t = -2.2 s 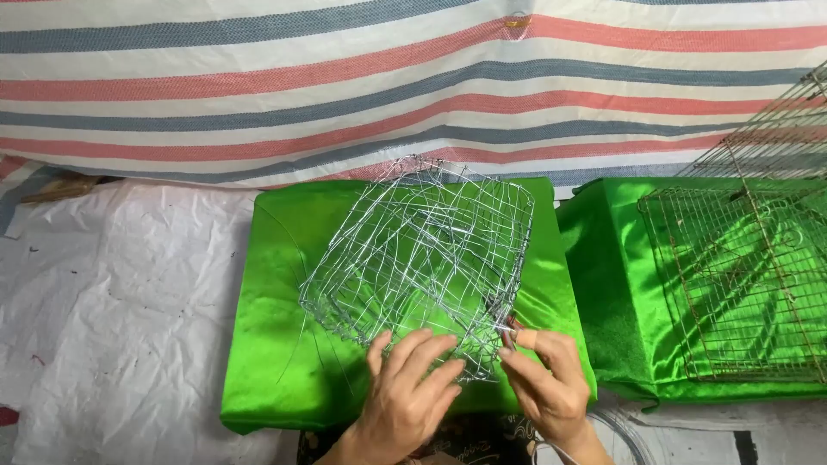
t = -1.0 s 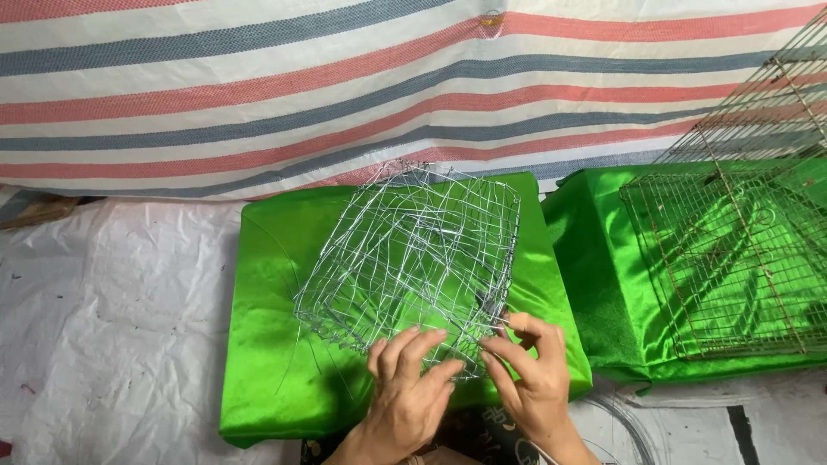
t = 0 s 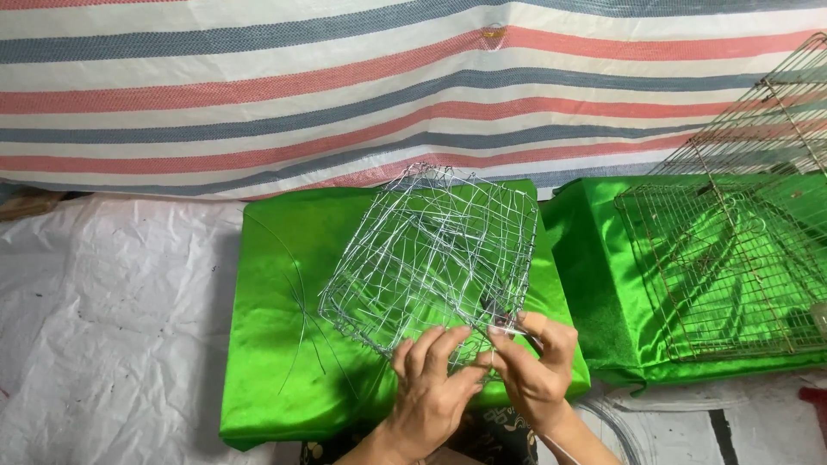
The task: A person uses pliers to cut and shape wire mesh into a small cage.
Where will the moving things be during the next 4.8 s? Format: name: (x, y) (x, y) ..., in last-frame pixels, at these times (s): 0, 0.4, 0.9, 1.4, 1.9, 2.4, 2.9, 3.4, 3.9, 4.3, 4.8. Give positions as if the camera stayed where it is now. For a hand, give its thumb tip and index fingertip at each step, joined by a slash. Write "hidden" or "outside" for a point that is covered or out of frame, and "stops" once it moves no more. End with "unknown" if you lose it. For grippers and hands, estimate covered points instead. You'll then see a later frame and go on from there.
small silver wire mesh cage: (433, 269) (435, 266) (436, 269) (434, 266) (431, 261) (434, 262) (422, 261) (410, 266) stops
red-handled pliers: (508, 322) (508, 322) (508, 322) (508, 322) (508, 322) (508, 322) (508, 322) (508, 322) (508, 322) (508, 325) (540, 333)
left hand: (485, 374)/(486, 366) (479, 371)/(483, 359) (480, 377)/(480, 351) (487, 372)/(480, 375) (475, 370)/(472, 371) (467, 372)/(483, 375) (444, 373)/(460, 365) (384, 365)/(404, 376) (402, 380)/(416, 388) (402, 383)/(415, 387) (409, 387)/(419, 389)
right hand: (476, 355)/(489, 334) (480, 401)/(487, 377) (490, 362)/(494, 362) (507, 354)/(497, 340) (493, 354)/(490, 342) (500, 350)/(493, 339) (514, 342)/(512, 340) (435, 396)/(431, 373) (441, 393)/(439, 371) (512, 353)/(522, 335) (556, 362)/(557, 354)

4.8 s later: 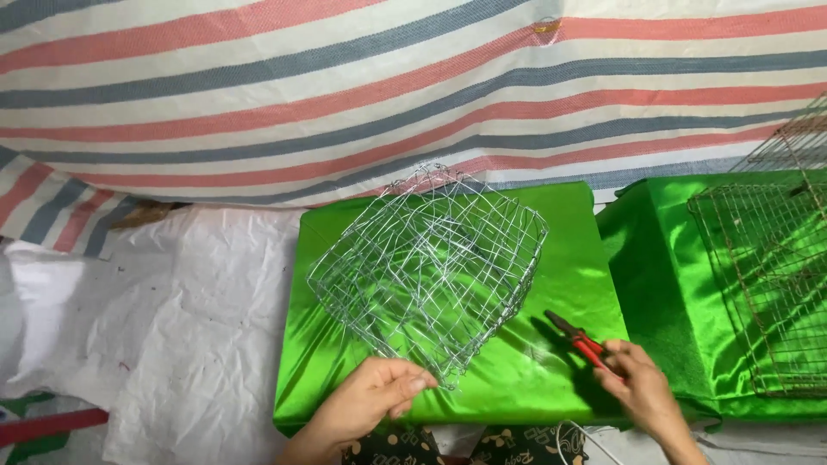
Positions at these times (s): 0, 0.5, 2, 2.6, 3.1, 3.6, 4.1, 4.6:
red-handled pliers: (581, 344) (537, 355) (490, 350) (501, 355) (498, 358) (526, 341) (510, 373) (498, 375)
left hand: (421, 385)/(433, 389) (419, 376)/(434, 377) (433, 376)/(424, 321) (438, 382)/(432, 331) (443, 385)/(437, 332) (437, 384)/(434, 333) stops
right hand: (600, 377)/(603, 368) (560, 372)/(559, 350) (548, 349)/(521, 327) (544, 327)/(510, 315) (494, 333)/(521, 319) (574, 348)/(576, 330) (543, 424)/(531, 418) (539, 422)/(543, 431)

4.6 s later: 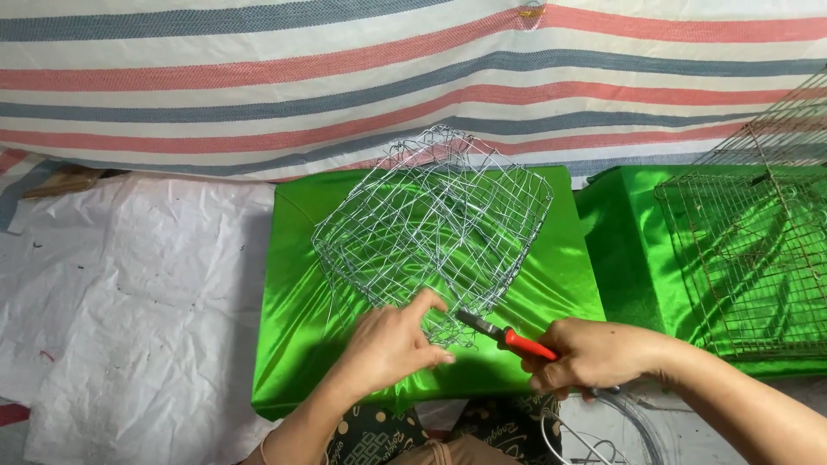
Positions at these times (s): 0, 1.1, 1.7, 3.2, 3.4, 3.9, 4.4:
red-handled pliers: (512, 340) (495, 334) (495, 324) (520, 313) (530, 302) (507, 289) (515, 277)
left hand: (444, 351)/(438, 304) (455, 346)/(434, 297) (480, 334)/(446, 305) (461, 359)/(445, 304) (473, 342)/(442, 313) (473, 329)/(440, 315) (474, 326)/(440, 322)
right hand: (548, 383)/(551, 391) (528, 358)/(533, 343) (515, 352)/(519, 333) (556, 312)/(554, 302) (559, 269)/(562, 269) (538, 279)/(544, 280) (548, 243)/(547, 226)

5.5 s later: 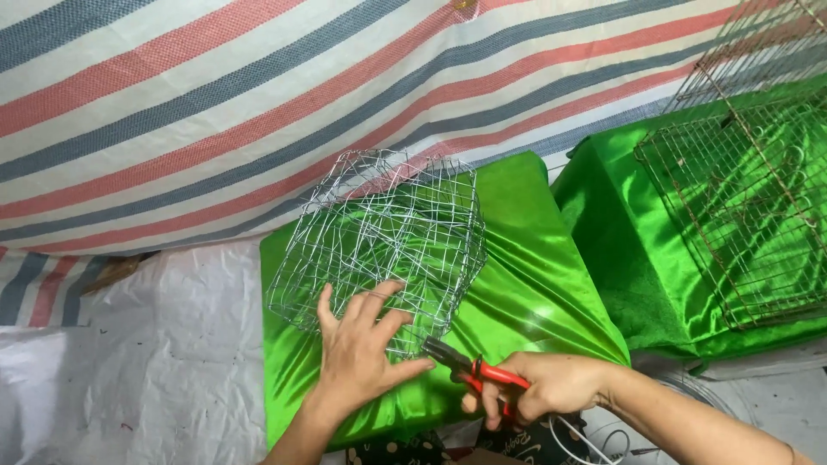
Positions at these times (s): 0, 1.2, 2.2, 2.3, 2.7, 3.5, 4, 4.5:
red-handled pliers: (477, 372) (471, 362) (469, 361) (468, 362) (471, 367) (475, 326) (474, 325) (519, 307)
left hand: (433, 366)/(407, 324) (416, 352)/(410, 329) (412, 340)/(420, 322) (413, 338)/(421, 322) (423, 344)/(423, 323) (430, 356)/(422, 327) (423, 352)/(423, 332) (406, 356)/(411, 346)
right hand: (529, 413)/(499, 424) (507, 378)/(490, 380) (507, 393)/(478, 361) (507, 394)/(484, 372) (492, 410)/(484, 404) (518, 338)/(511, 322) (527, 323)/(514, 303) (539, 314)/(534, 296)

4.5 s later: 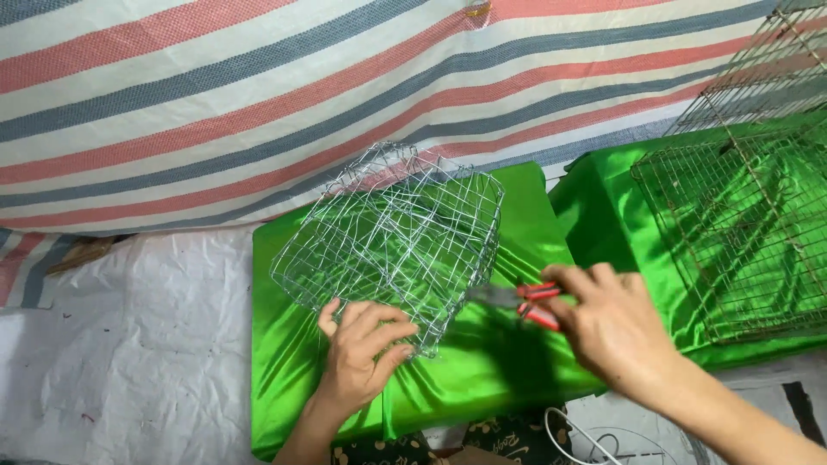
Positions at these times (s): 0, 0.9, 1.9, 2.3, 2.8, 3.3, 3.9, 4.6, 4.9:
red-handled pliers: (525, 301) (470, 322) (457, 312) (459, 309) (452, 315) (453, 318) (448, 320) (479, 280) (459, 287)
left hand: (413, 345)/(418, 335) (417, 336)/(422, 336) (413, 325)/(416, 323) (414, 327)/(417, 325) (403, 329)/(410, 316) (407, 333)/(410, 331) (416, 325)/(427, 318) (417, 320)/(430, 312) (421, 321)/(435, 312)
right hand: (545, 308)/(540, 291) (502, 327)/(515, 319) (491, 315)/(492, 294) (483, 311)/(494, 300) (503, 306)/(497, 286) (500, 292)/(483, 272) (508, 271)/(475, 275) (512, 252)/(516, 247) (503, 215)/(483, 231)

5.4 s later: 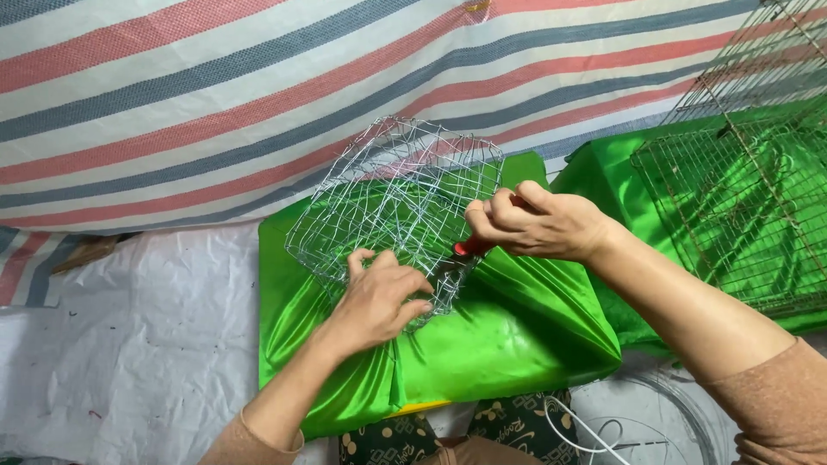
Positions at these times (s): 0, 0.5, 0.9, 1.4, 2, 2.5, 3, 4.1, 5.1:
red-handled pliers: (469, 249) (469, 244) (463, 237) (535, 263) (480, 349) (469, 340) (464, 347) (486, 330) (489, 338)
left hand: (432, 303)/(427, 292) (427, 319)/(424, 300) (437, 328)/(418, 310) (429, 314)/(429, 297) (428, 304)/(402, 296) (424, 325)/(418, 297) (426, 317)/(422, 319) (435, 315)/(433, 307) (441, 325)/(440, 315)
right hand: (505, 197)/(490, 204) (498, 186)/(485, 200) (494, 179)/(477, 185) (565, 260)/(572, 264) (484, 403)/(459, 369) (475, 398)/(447, 344) (462, 407)/(444, 351) (501, 390)/(481, 360) (506, 393)/(498, 398)

